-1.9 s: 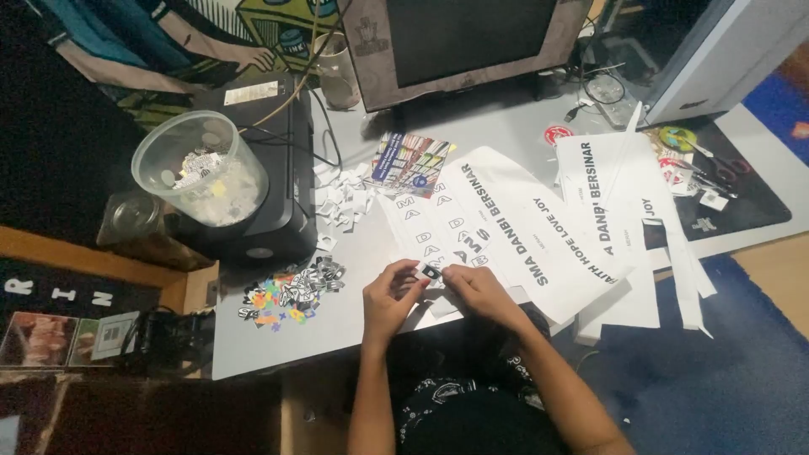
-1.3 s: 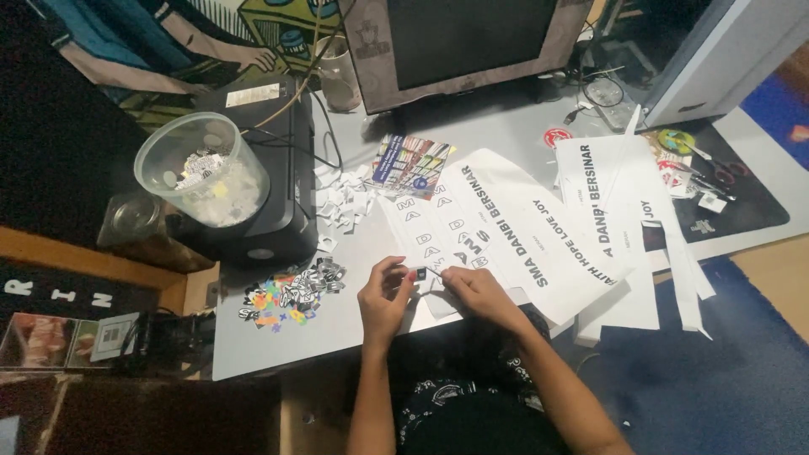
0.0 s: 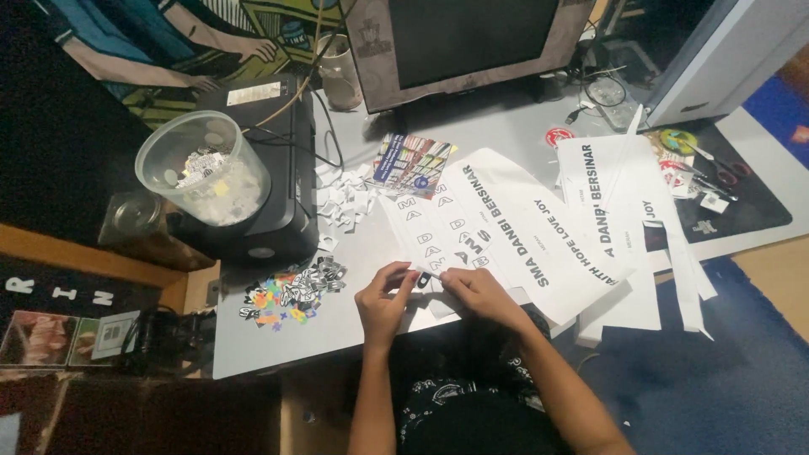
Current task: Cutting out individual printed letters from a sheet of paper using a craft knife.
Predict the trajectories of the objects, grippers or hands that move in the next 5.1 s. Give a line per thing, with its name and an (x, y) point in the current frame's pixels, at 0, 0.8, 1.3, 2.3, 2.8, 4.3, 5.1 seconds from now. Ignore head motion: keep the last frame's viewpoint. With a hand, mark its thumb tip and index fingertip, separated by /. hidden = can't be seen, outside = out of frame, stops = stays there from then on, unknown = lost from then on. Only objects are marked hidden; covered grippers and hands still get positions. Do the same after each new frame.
small paper piece with one black letter: (422, 279) (427, 272) (421, 274) (422, 272) (420, 271) (431, 258) (431, 258)
left hand: (417, 273)/(409, 264) (425, 278)/(411, 260) (416, 273)/(411, 265) (416, 273)/(412, 262) (413, 273)/(407, 266) (425, 259)/(418, 246) (431, 262)/(424, 248)
right hand: (439, 273)/(451, 298) (441, 271)/(452, 297) (443, 272)/(450, 296) (442, 273)/(450, 296) (442, 274)/(450, 296) (446, 260)/(445, 284) (445, 262)/(442, 283)

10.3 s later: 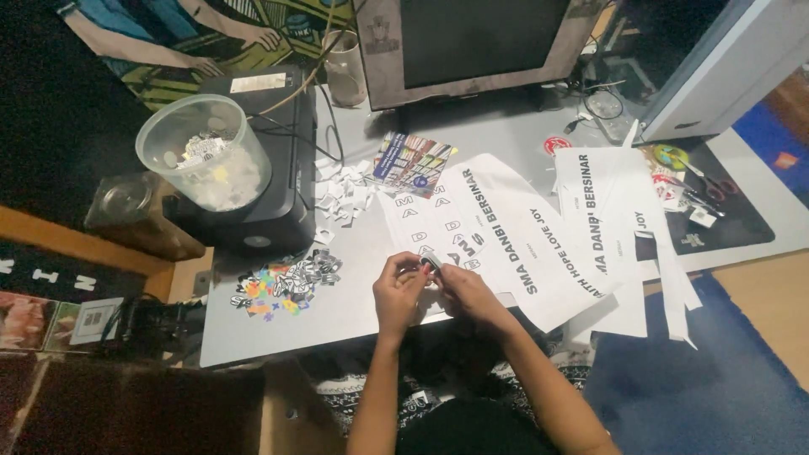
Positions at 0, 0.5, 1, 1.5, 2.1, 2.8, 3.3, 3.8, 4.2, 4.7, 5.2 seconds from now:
left hand: (429, 269)/(420, 259) (428, 269)/(420, 260) (427, 269)/(419, 258) (429, 271)/(421, 259) (430, 270)/(425, 257) (426, 269)/(419, 259) (428, 270)/(413, 258) (427, 270)/(412, 255) (419, 269)/(407, 257) stops

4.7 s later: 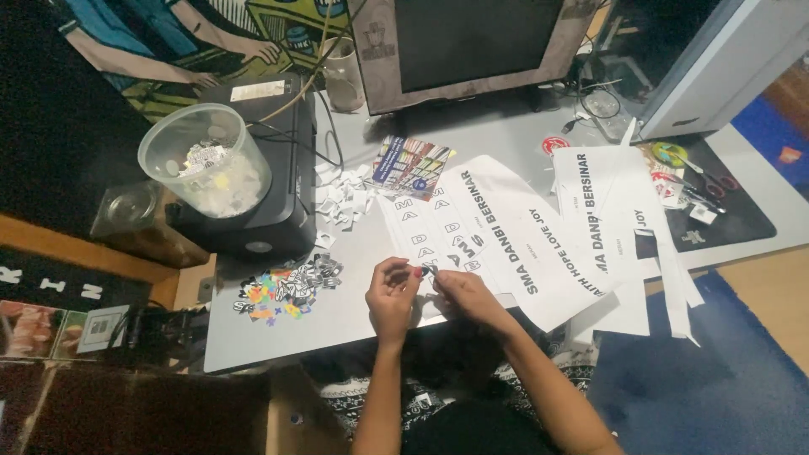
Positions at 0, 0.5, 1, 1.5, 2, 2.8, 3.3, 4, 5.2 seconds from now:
small black thread snips: (435, 274) (433, 274) (432, 277) (435, 275) (455, 259) (462, 253) (474, 250) (498, 250) (442, 265)
paper strip printed SMA: (470, 252) (470, 252) (470, 252) (470, 252) (470, 252) (470, 252) (467, 245) (462, 236) (439, 230)
left hand: (420, 271)/(405, 262) (416, 271)/(403, 264) (412, 268)/(399, 263) (410, 268)/(401, 265) (428, 268)/(429, 262) (341, 272)/(341, 266) (383, 272)/(379, 275) (462, 253)/(448, 244) (430, 248)/(417, 240)
right hand: (435, 272)/(442, 298) (433, 277)/(438, 301) (430, 279)/(437, 303) (433, 276)/(433, 299) (436, 272)/(436, 272) (447, 260)/(443, 266) (463, 253)/(455, 266) (509, 239)/(493, 258) (447, 266)/(433, 271)

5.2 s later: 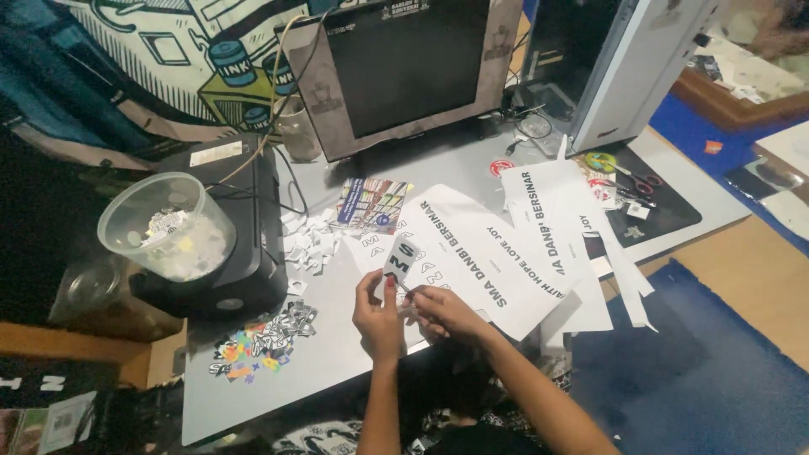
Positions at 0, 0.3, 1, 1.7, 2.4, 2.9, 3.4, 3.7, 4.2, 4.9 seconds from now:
paper strip printed SMA: (399, 262) (415, 267) (413, 261) (428, 267) (425, 267) (426, 266) (418, 277) (409, 272) (407, 277) (397, 277)
left hand: (395, 280)/(382, 274) (393, 282)/(389, 274) (398, 283)/(382, 273) (402, 282)/(399, 275) (400, 282)/(391, 274) (408, 287)/(399, 277) (403, 292)/(417, 292) (398, 291)/(409, 282) (399, 294)/(403, 275) (386, 293)/(390, 273)
right hand: (415, 295)/(403, 302) (414, 296)/(408, 308) (419, 293)/(406, 298) (419, 297)/(422, 315) (420, 293)/(423, 316) (422, 292)/(423, 316) (409, 303)/(419, 323) stops

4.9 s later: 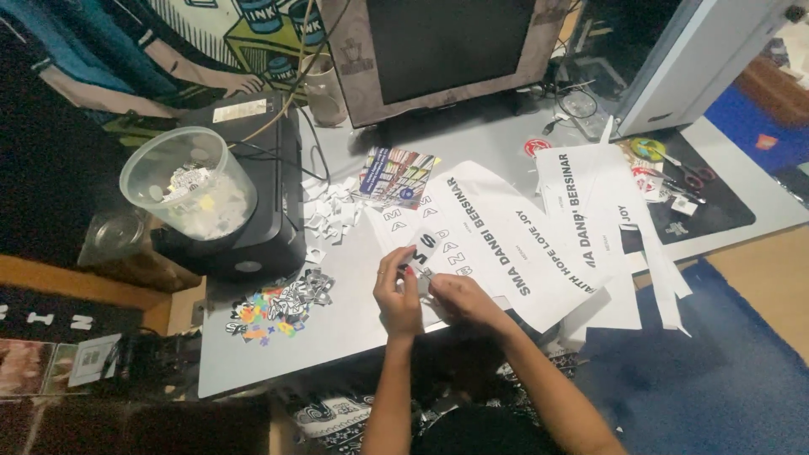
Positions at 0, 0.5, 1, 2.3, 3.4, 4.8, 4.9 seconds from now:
paper strip printed SMA: (421, 254) (422, 266) (419, 271) (411, 272) stops
left hand: (407, 270)/(413, 249) (412, 282)/(414, 262) (412, 286)/(414, 266) (418, 275)/(386, 248) (409, 276)/(400, 270) (416, 279)/(405, 274) (416, 279)/(405, 274)

